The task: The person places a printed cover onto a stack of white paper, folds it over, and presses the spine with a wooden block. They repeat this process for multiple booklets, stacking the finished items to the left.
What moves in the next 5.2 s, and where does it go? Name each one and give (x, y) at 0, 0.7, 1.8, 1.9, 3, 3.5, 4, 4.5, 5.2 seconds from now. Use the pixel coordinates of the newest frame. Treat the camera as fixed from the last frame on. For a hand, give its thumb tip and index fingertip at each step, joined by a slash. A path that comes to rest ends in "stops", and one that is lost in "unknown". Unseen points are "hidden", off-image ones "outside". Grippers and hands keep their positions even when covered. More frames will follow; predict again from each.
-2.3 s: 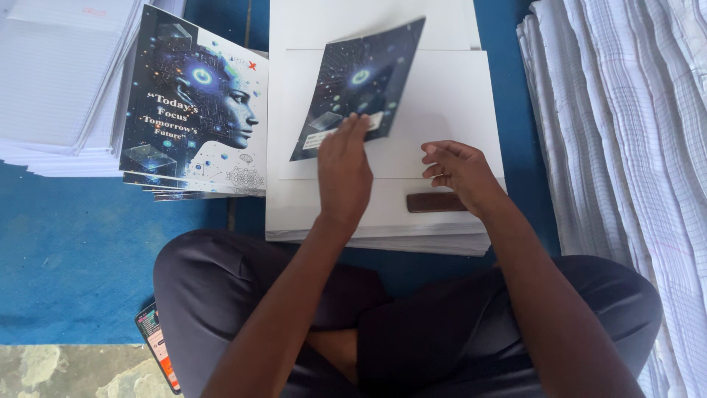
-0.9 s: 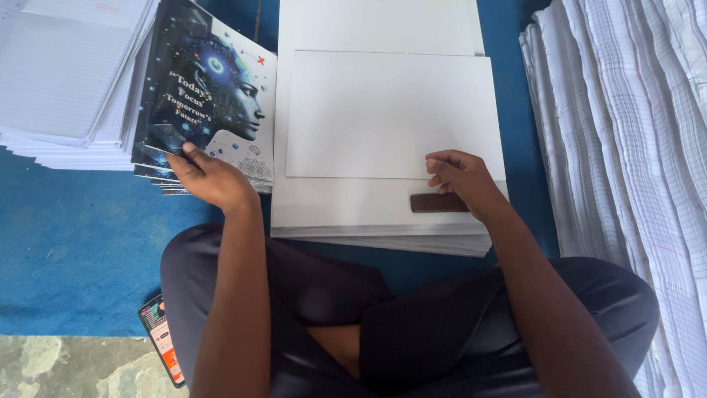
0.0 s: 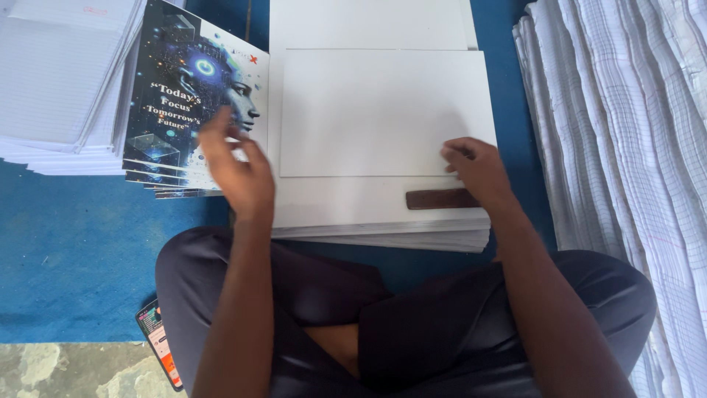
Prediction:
printed booklet cover: (386, 113) (390, 111) (400, 104) (401, 106) (422, 108) (424, 95) (402, 93) (390, 93) (402, 100)
left hand: (246, 137)/(226, 107) (294, 158)/(282, 129) (284, 143)/(277, 133) (290, 144)/(281, 132) (353, 150)/(336, 134) (358, 155)/(341, 139) (349, 134)/(354, 138) (357, 129)/(349, 143) (359, 134)/(337, 143)
right hand: (444, 152)/(445, 148) (480, 148)/(506, 152) (508, 138)/(510, 134) (510, 136)/(519, 131) (460, 135)/(479, 96) (411, 168)/(405, 126) (385, 176)/(373, 140) (396, 122)/(407, 95) (423, 121)/(447, 92)

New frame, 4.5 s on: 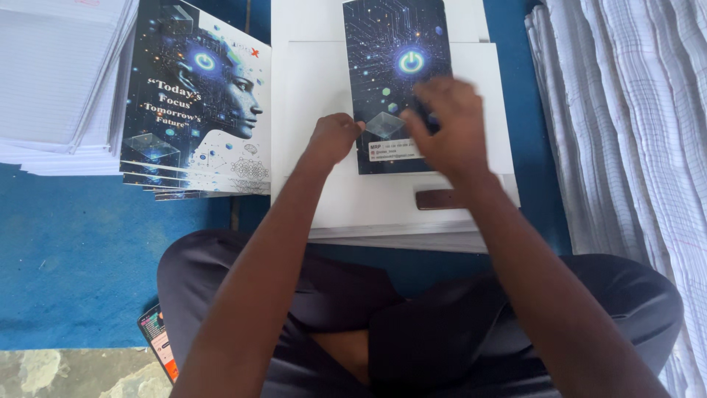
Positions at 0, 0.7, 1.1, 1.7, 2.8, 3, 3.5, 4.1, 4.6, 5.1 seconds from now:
printed booklet cover: (400, 88) (411, 95) (408, 101) (405, 107) stops
dark brown wooden block: (449, 199) (449, 199) (449, 199) (449, 199) (449, 199) (449, 199) (449, 199) (471, 203) (471, 186) (487, 158)
left hand: (362, 125)/(353, 138) (364, 129)/(342, 138) (364, 134)/(344, 139) (361, 137)/(341, 128) (359, 135)/(365, 124) (368, 135)/(372, 125) (388, 167)/(379, 129) (389, 166)/(400, 119) stops
right hand: (405, 118)/(417, 89) (433, 117)/(459, 85) (427, 121)/(455, 88) (421, 125)/(451, 91) (418, 134)/(444, 100) (418, 133)/(442, 102) (420, 136)/(443, 105) (464, 219)/(464, 196) (460, 188)/(455, 178) (465, 166)/(467, 138)

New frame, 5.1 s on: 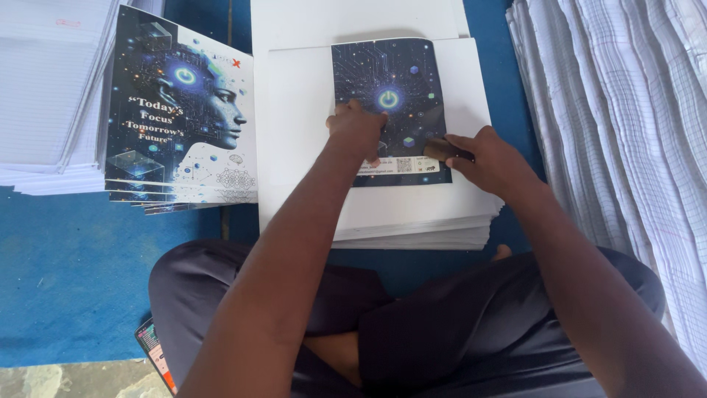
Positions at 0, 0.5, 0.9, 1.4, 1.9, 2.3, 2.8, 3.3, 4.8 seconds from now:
dark brown wooden block: (454, 153) (456, 126) (453, 104) (453, 81) (450, 66) (440, 52) (450, 82) (453, 137) (454, 194)
right hand: (447, 162)/(449, 135) (451, 137)/(458, 111) (448, 117)/(458, 92) (449, 92)/(460, 70) (447, 79)/(459, 57) (438, 67)/(449, 48) (448, 98)/(450, 78) (454, 150)/(453, 129) (440, 161)/(462, 143)

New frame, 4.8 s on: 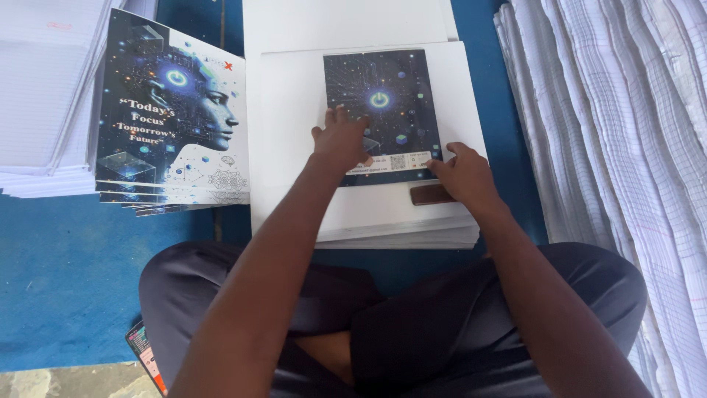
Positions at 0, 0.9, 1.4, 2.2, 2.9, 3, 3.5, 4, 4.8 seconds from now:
printed booklet cover: (381, 115) (366, 95) (284, 57) (205, 85) (175, 95) stops
printed booklet cover: (294, 111) (294, 111) (294, 111) (294, 111) (294, 111) (294, 111) (370, 113) (371, 111) (378, 105)
left hand: (367, 166)/(367, 120) (377, 146)/(385, 117) (259, 113)/(250, 92) (200, 138)/(189, 128) (187, 152)/(120, 157) (191, 148)/(131, 142) (306, 190)/(271, 140) (299, 180)/(270, 139) (269, 142)/(250, 137)
right hand: (430, 164)/(450, 147) (432, 127)/(423, 134) (424, 139)/(420, 146) (417, 149)/(416, 148) (418, 154)/(420, 150) (422, 155)/(426, 150) (475, 144)/(497, 143) (471, 149)/(486, 147) (493, 128)/(494, 120)

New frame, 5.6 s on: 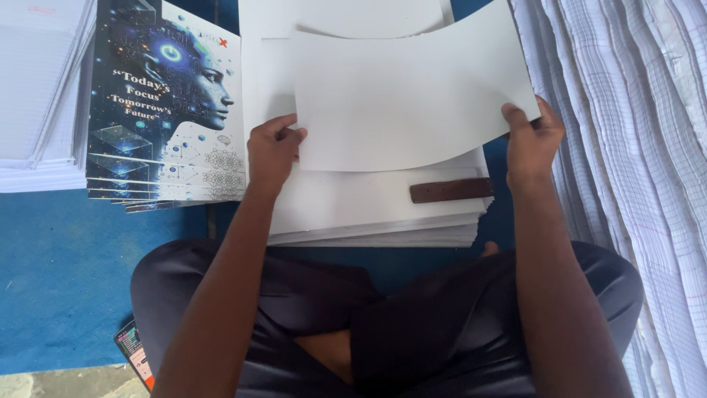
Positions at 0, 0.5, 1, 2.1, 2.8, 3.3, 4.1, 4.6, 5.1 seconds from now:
printed booklet cover: (409, 97) (397, 105) (396, 86) (372, 88) (374, 94) (373, 96) (369, 99) stops
left hand: (304, 132)/(296, 117) (313, 142)/(307, 124) (315, 142)/(312, 130) (331, 115)/(320, 129) (333, 117)/(311, 115) (327, 123)/(299, 109) (312, 121)/(299, 108) (312, 120)/(302, 112) (325, 124)/(326, 116)
right hand: (508, 109)/(505, 99) (436, 136)/(455, 89) (381, 163)/(377, 117) (335, 167)/(350, 132) (391, 104)/(410, 68) (383, 108)/(400, 71) (377, 113)/(394, 76) (375, 114)/(392, 78) (375, 117)/(392, 86)

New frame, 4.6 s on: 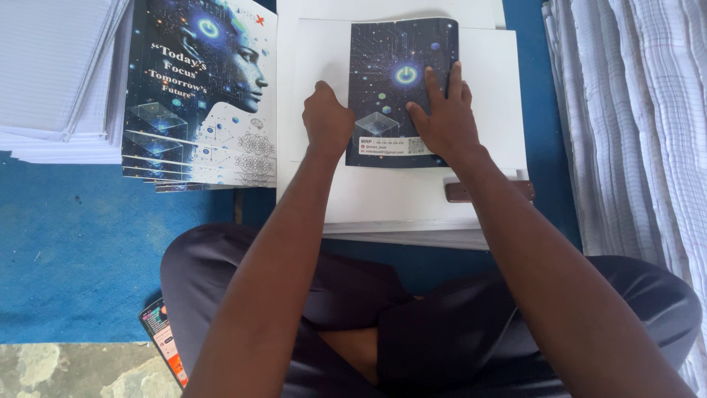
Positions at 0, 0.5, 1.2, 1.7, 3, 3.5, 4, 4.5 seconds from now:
dark brown wooden block: (466, 192) (466, 192) (466, 192) (466, 192) (516, 163) (490, 161) (479, 146) (470, 100)
left hand: (343, 112)/(333, 102) (356, 116)/(357, 107) (391, 148)/(380, 108) (389, 149)/(391, 100) stops
right hand: (410, 107)/(430, 70) (409, 110)/(429, 79) (397, 119)/(428, 84) (399, 116)/(428, 84) (490, 161)/(474, 141) (476, 163)/(462, 139) (460, 157)/(456, 128) (457, 121)/(458, 91)

